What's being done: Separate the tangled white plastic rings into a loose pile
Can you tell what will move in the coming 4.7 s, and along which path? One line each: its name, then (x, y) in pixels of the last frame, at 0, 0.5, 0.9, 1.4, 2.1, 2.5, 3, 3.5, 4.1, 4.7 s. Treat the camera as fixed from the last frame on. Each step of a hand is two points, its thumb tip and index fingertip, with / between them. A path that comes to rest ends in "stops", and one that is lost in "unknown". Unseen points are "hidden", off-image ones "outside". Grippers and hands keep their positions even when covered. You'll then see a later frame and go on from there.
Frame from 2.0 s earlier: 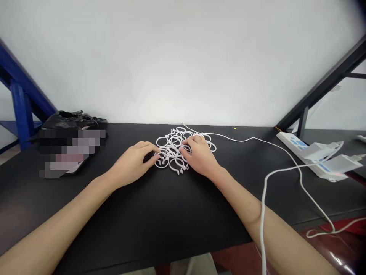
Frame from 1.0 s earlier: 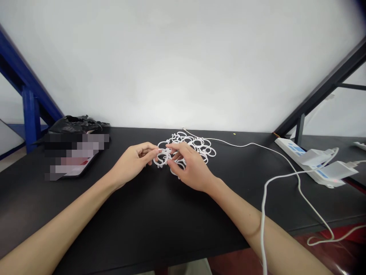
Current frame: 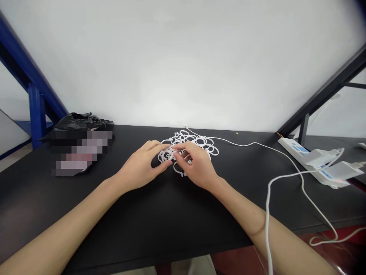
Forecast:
white plastic ring: (166, 155) (165, 156) (164, 156) (137, 143) (122, 146) stops
left hand: (170, 161)/(170, 148) (172, 164)/(168, 155) (172, 163)/(168, 153) (145, 145)/(139, 139) (162, 156)/(164, 157) (165, 157)/(165, 156) (169, 161)/(169, 159) (163, 152)/(166, 153) (170, 164)/(170, 149) (171, 164)/(169, 149)

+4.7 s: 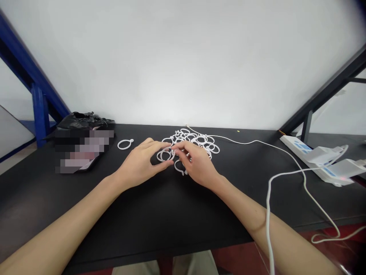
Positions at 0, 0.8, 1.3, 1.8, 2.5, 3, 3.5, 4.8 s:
white plastic ring: (165, 155) (134, 142) (134, 142) (127, 143) stops
white plastic ring: (180, 166) (165, 158) (164, 158) (163, 153) (165, 155) (132, 143) (121, 147) (121, 147)
white plastic ring: hidden hidden hidden hidden hidden (178, 153) (170, 153) (169, 152)
left hand: (172, 160)/(170, 146) (139, 143)/(137, 136) (138, 142)/(138, 131) (170, 159)/(167, 147) (172, 160)/(170, 150) (139, 143)/(132, 131) (168, 151)/(168, 153) (167, 156)/(173, 145)
right hand: (178, 150)/(172, 149) (170, 164)/(168, 162) (172, 158)/(168, 159) (178, 154)/(167, 149) (175, 151)/(171, 148) (180, 154)/(179, 154) (173, 152)/(170, 149) (176, 149)/(177, 152)

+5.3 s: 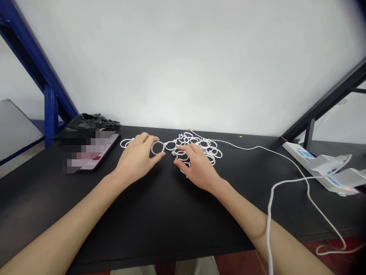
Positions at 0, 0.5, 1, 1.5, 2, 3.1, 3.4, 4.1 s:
white plastic ring: (157, 147) (136, 144) (135, 149) stops
white plastic ring: hidden (181, 155) (182, 157) (177, 155) (175, 154) (173, 159) (155, 146) (141, 152)
left hand: (164, 151)/(159, 143) (139, 147)/(133, 142) (170, 163)/(172, 153) (175, 164)/(175, 151) (179, 162)/(178, 150) (177, 165)/(177, 153) (160, 150)/(160, 140) (174, 168)/(177, 154)
right hand: (176, 161)/(176, 149) (180, 161)/(180, 159) (180, 159)/(181, 161) (176, 156)/(179, 157) (173, 159)/(178, 160) (182, 155)/(176, 159) (179, 159)/(178, 150) (179, 159)/(174, 157)

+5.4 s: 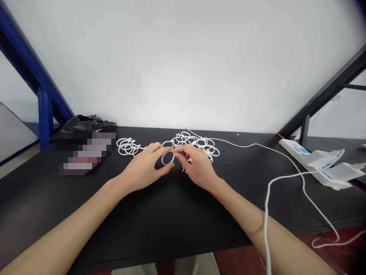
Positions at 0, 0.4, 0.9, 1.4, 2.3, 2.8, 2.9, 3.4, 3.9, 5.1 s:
white plastic ring: (168, 158) (146, 147) (141, 144) (140, 144) (137, 143) (137, 143) (137, 143) (137, 143) hidden hidden
white plastic ring: hidden hidden hidden (184, 152) (177, 151) (173, 153) (173, 152) (171, 152) (154, 142) (135, 143)
white plastic ring: hidden hidden hidden hidden (180, 163) (180, 163) (180, 163) (180, 163) (180, 163) (173, 154)
left hand: (172, 163)/(173, 151) (149, 149)/(146, 138) (144, 146)/(140, 143) (156, 148)/(154, 141) (172, 160)/(176, 156) (170, 156)/(170, 159) (169, 154)/(169, 157) (166, 155)/(170, 157) (154, 147)/(156, 147) (168, 159)/(171, 162)
right hand: (177, 154)/(172, 152) (178, 162)/(182, 157) (180, 164)/(175, 161) (190, 153)/(179, 148) (183, 152)/(173, 147) (182, 150)/(175, 147) (180, 149)/(176, 146) (180, 151)/(176, 150) (183, 151)/(179, 149) (178, 154)/(177, 151)

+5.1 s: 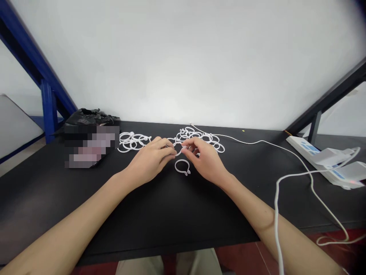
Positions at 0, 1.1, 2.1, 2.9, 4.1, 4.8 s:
white plastic ring: (177, 150) (156, 137) hidden hidden hidden hidden
white plastic ring: (182, 167) (182, 167) (175, 156) (176, 158) (141, 146) (139, 155)
left hand: (173, 155)/(175, 158) (159, 143)/(157, 146) (161, 146)/(161, 144) (178, 165)/(179, 153) (139, 146)/(142, 134) (173, 159)/(176, 153)
right hand: (183, 150)/(182, 147) (177, 157)/(183, 156) (183, 157)/(181, 155) (180, 155)/(180, 158) (191, 152)/(190, 152) (187, 152)/(184, 150)

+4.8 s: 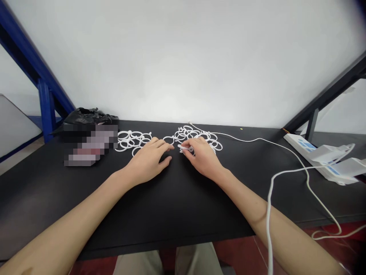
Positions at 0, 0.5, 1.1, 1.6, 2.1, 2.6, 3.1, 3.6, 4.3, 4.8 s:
white plastic ring: (186, 149) (177, 152) (178, 148) (178, 147) (173, 144) (175, 148) (177, 150) (176, 152) (169, 152) (138, 145)
left hand: (170, 157)/(174, 151) (175, 153)/(174, 152) (172, 152)/(173, 155) (174, 152)/(176, 152) (172, 150)/(171, 151) (172, 153)/(173, 155) (179, 158)/(179, 157) (178, 157)/(179, 158) (175, 154)/(172, 147) (141, 146)/(138, 144)
right hand: (184, 150)/(182, 148) (179, 150)/(174, 151) (174, 160)/(175, 140) (176, 153)/(177, 140) (184, 147)/(184, 134) (181, 145)/(177, 140) (182, 142)/(184, 146) (182, 143)/(181, 144) (177, 147)/(176, 141) (185, 152)/(191, 145)

